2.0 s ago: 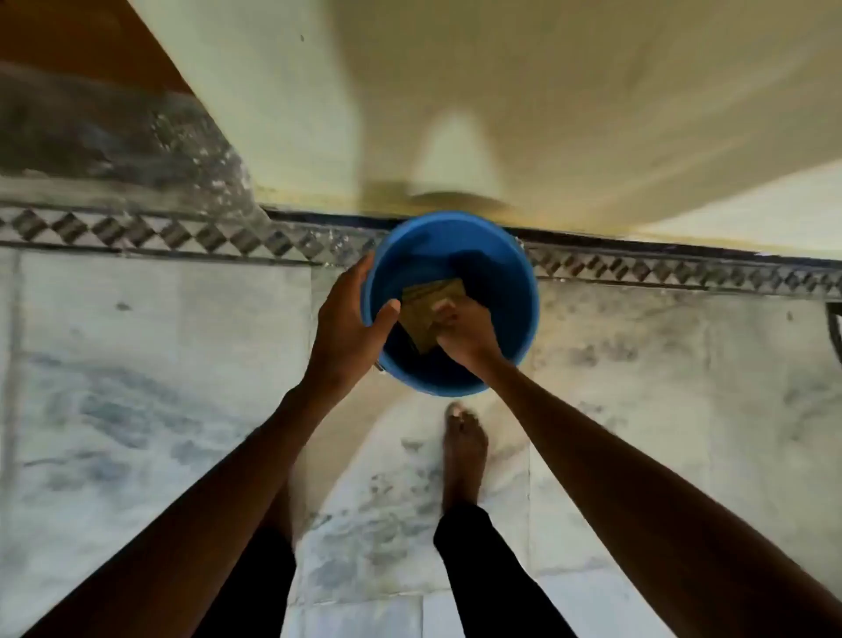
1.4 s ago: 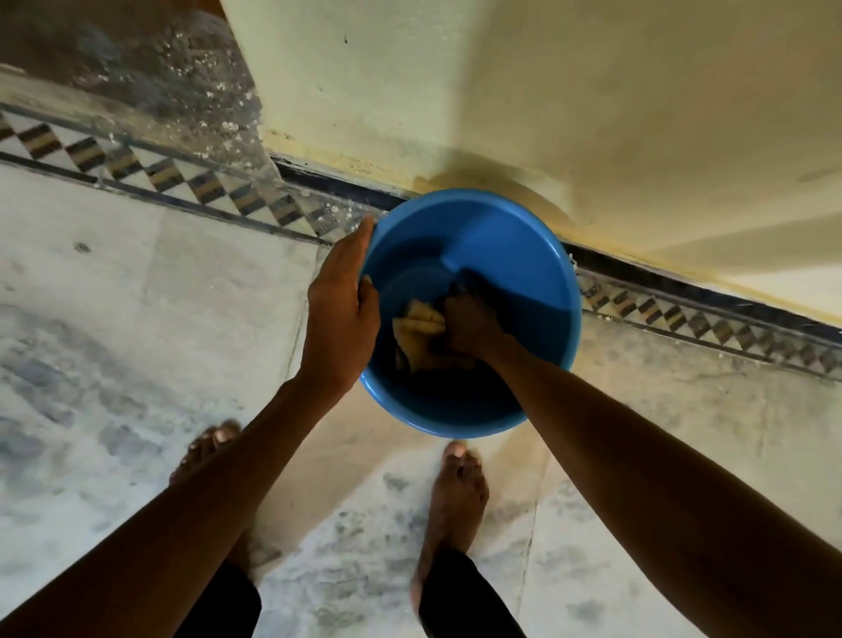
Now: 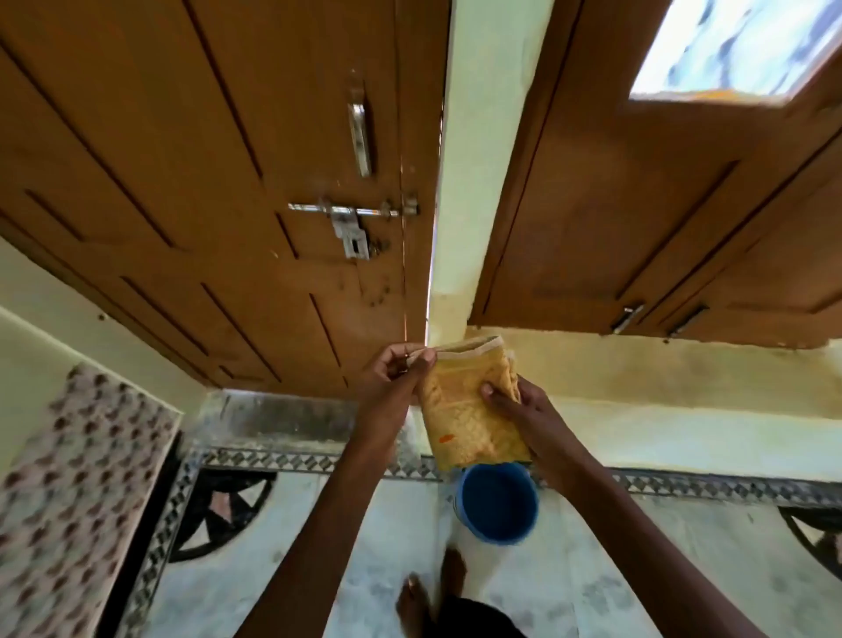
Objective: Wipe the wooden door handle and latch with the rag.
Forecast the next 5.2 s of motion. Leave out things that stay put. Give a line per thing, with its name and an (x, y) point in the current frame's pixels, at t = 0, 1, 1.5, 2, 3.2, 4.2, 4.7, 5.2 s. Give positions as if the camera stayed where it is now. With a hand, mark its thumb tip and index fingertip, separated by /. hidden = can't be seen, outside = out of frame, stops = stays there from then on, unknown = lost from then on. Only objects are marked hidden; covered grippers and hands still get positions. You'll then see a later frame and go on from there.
yellow rag: (470, 405) (380, 110) (351, 144) (353, 127) (360, 129) (359, 201) (353, 200) (347, 199)
left hand: (433, 356)/(429, 352) (305, 100)/(310, 85) (317, 139)/(308, 67) stops
right hand: (482, 389)/(474, 375) (366, 115)/(406, 118) (339, 176)/(350, 138) (349, 157)/(349, 112) (362, 154)/(370, 126) (362, 200)/(372, 198) unknown

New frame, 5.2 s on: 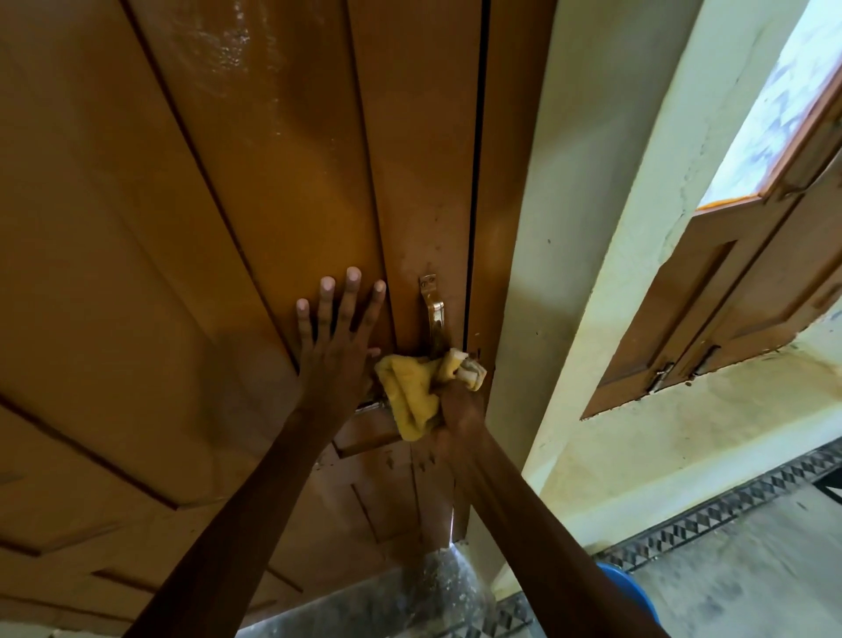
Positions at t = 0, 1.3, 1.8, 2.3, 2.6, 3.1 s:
yellow rag: (421, 387) hidden (398, 353) (470, 342) (467, 328) (467, 337)

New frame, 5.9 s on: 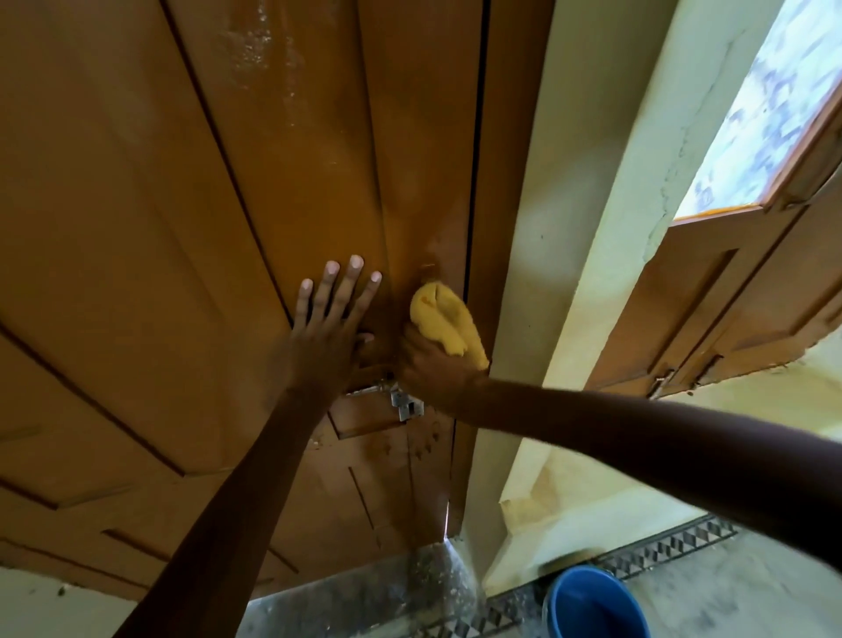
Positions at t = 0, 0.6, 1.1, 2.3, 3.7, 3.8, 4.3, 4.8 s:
yellow rag: (447, 324) (483, 425) (445, 395) (418, 400) (408, 403) (422, 400) (361, 416) (352, 414)
left hand: (370, 327)/(368, 275) (355, 376)/(363, 354) (394, 386)/(389, 394) (355, 384)/(355, 384) (323, 382)/(338, 345) stops
right hand: (424, 377)/(419, 364) (501, 407)/(505, 406) (425, 410)/(430, 363) (416, 426)/(399, 382) (402, 424)/(399, 378) (416, 418)/(412, 374) (349, 434)/(342, 392) (342, 434)/(349, 388)

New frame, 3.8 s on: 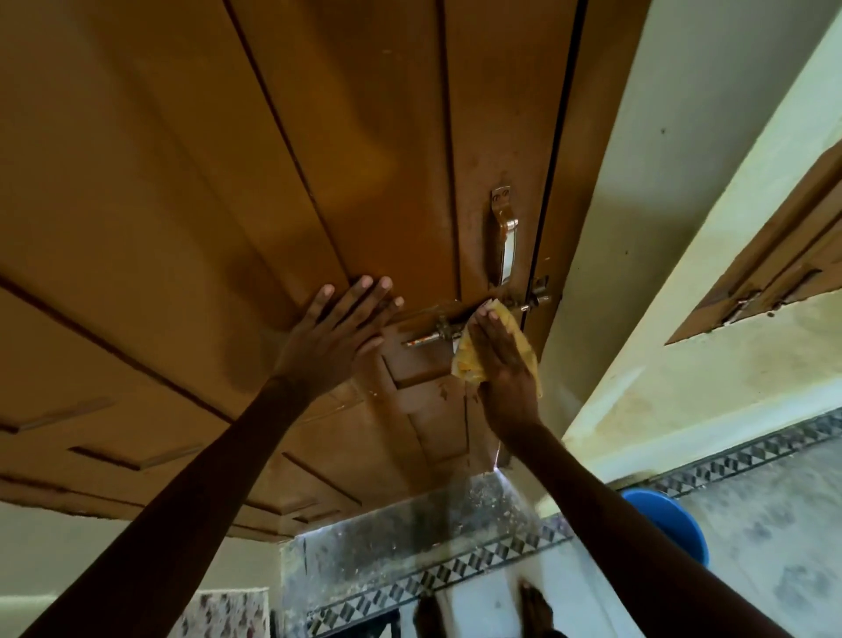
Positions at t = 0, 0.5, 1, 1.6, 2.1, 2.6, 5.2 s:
yellow rag: (492, 347) (427, 368) (417, 367) (423, 351) (417, 358) (417, 367) (470, 404)
left hand: (385, 336)/(399, 296) (383, 340)/(397, 301) (382, 340)/(398, 300) (383, 341)/(398, 300) (383, 340)/(398, 300) (382, 339)/(397, 299) (414, 347)/(426, 327)
right hand: (486, 368)/(479, 321) (416, 387)/(403, 344) (407, 388)/(411, 340) (423, 376)/(425, 331) (416, 381)/(423, 334) (423, 379)/(422, 344) (481, 376)/(476, 380)

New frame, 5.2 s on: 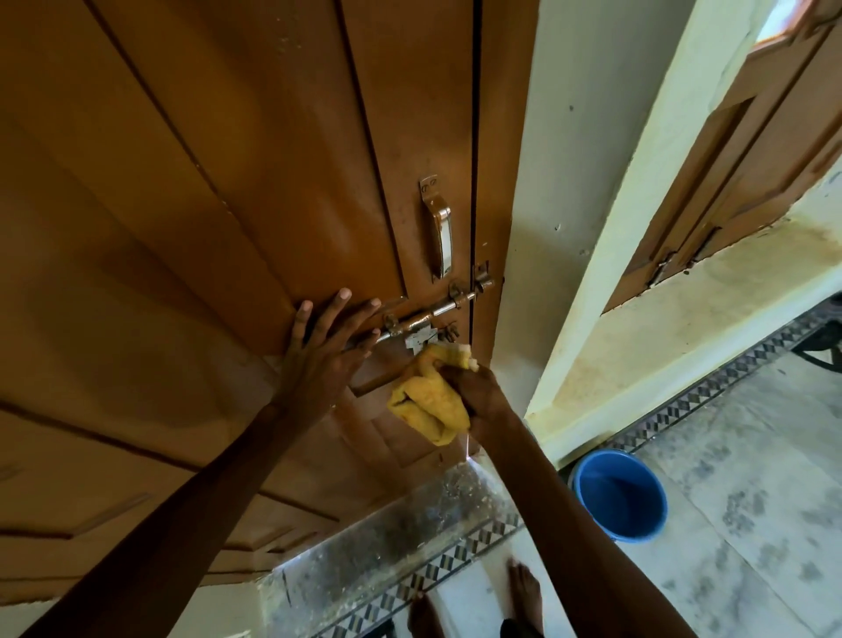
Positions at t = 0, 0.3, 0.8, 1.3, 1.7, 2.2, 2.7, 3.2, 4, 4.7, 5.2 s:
yellow rag: (432, 397) (504, 418) (506, 386) (464, 392) (468, 403) (446, 377) (520, 408) (456, 383) (462, 391) (512, 356) (475, 389)
metal latch hasp: (421, 339) (421, 339) (445, 363) (454, 363) (456, 363) (452, 362) (454, 357) (435, 347) (437, 348) (447, 362) (430, 342)
left hand: (366, 349)/(376, 327) (391, 376)/(398, 367) (416, 359)/(415, 363) (420, 359)/(423, 365) (419, 360)/(421, 358) (421, 359)/(404, 360) (422, 357)/(421, 346) (421, 369)/(415, 353) (418, 371)/(415, 355) (420, 369)/(416, 351) (382, 346)/(385, 345)
right hand: (439, 368)/(434, 372) (509, 405)/(500, 401) (516, 356)/(506, 357) (459, 359)/(444, 363) (465, 378)/(451, 375) (455, 338)/(434, 350) (505, 367)/(497, 381) (476, 401)/(446, 377) (475, 419)/(451, 391) (527, 363)/(504, 339) (488, 354)/(486, 354)

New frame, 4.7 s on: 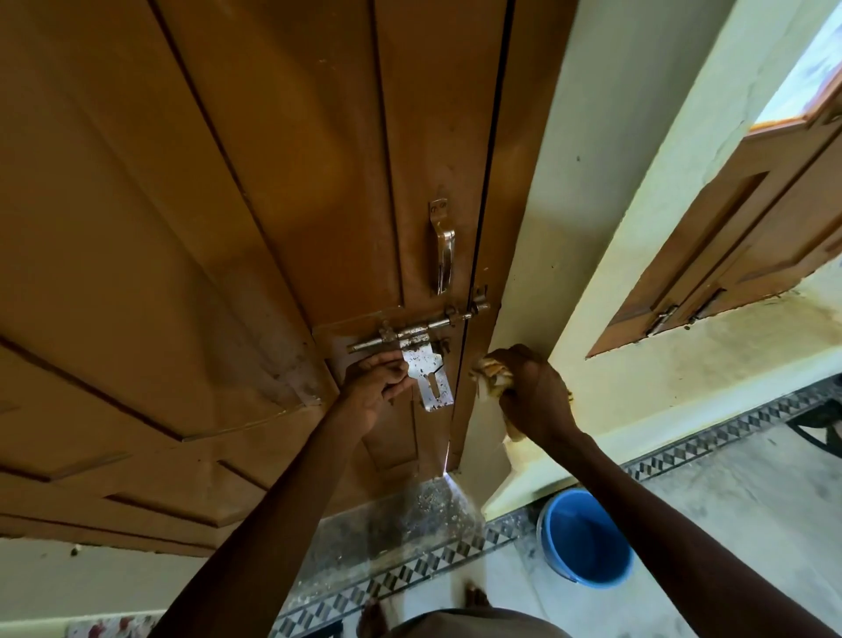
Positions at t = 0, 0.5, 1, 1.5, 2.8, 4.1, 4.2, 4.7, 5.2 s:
yellow rag: (493, 380) (454, 406) (397, 391) (408, 384) (429, 331) (441, 399) (460, 413) (362, 358) (419, 436)
metal latch hasp: (428, 375) (416, 351) stops
left hand: (405, 378)/(405, 360) (372, 349)/(375, 349) (366, 355)/(375, 352) (366, 358)/(373, 355) (361, 355)/(372, 349) (373, 375)/(381, 371) (394, 389)/(407, 388) (355, 432)/(365, 421) (364, 448)/(363, 437)
right hand: (507, 390)/(489, 363) (472, 375)/(471, 374) (415, 381)/(411, 386) (430, 375)/(414, 380) (425, 376)/(416, 332) (449, 370)/(442, 355) (468, 379)/(453, 370) (378, 358)/(362, 336) (402, 412)/(397, 383)

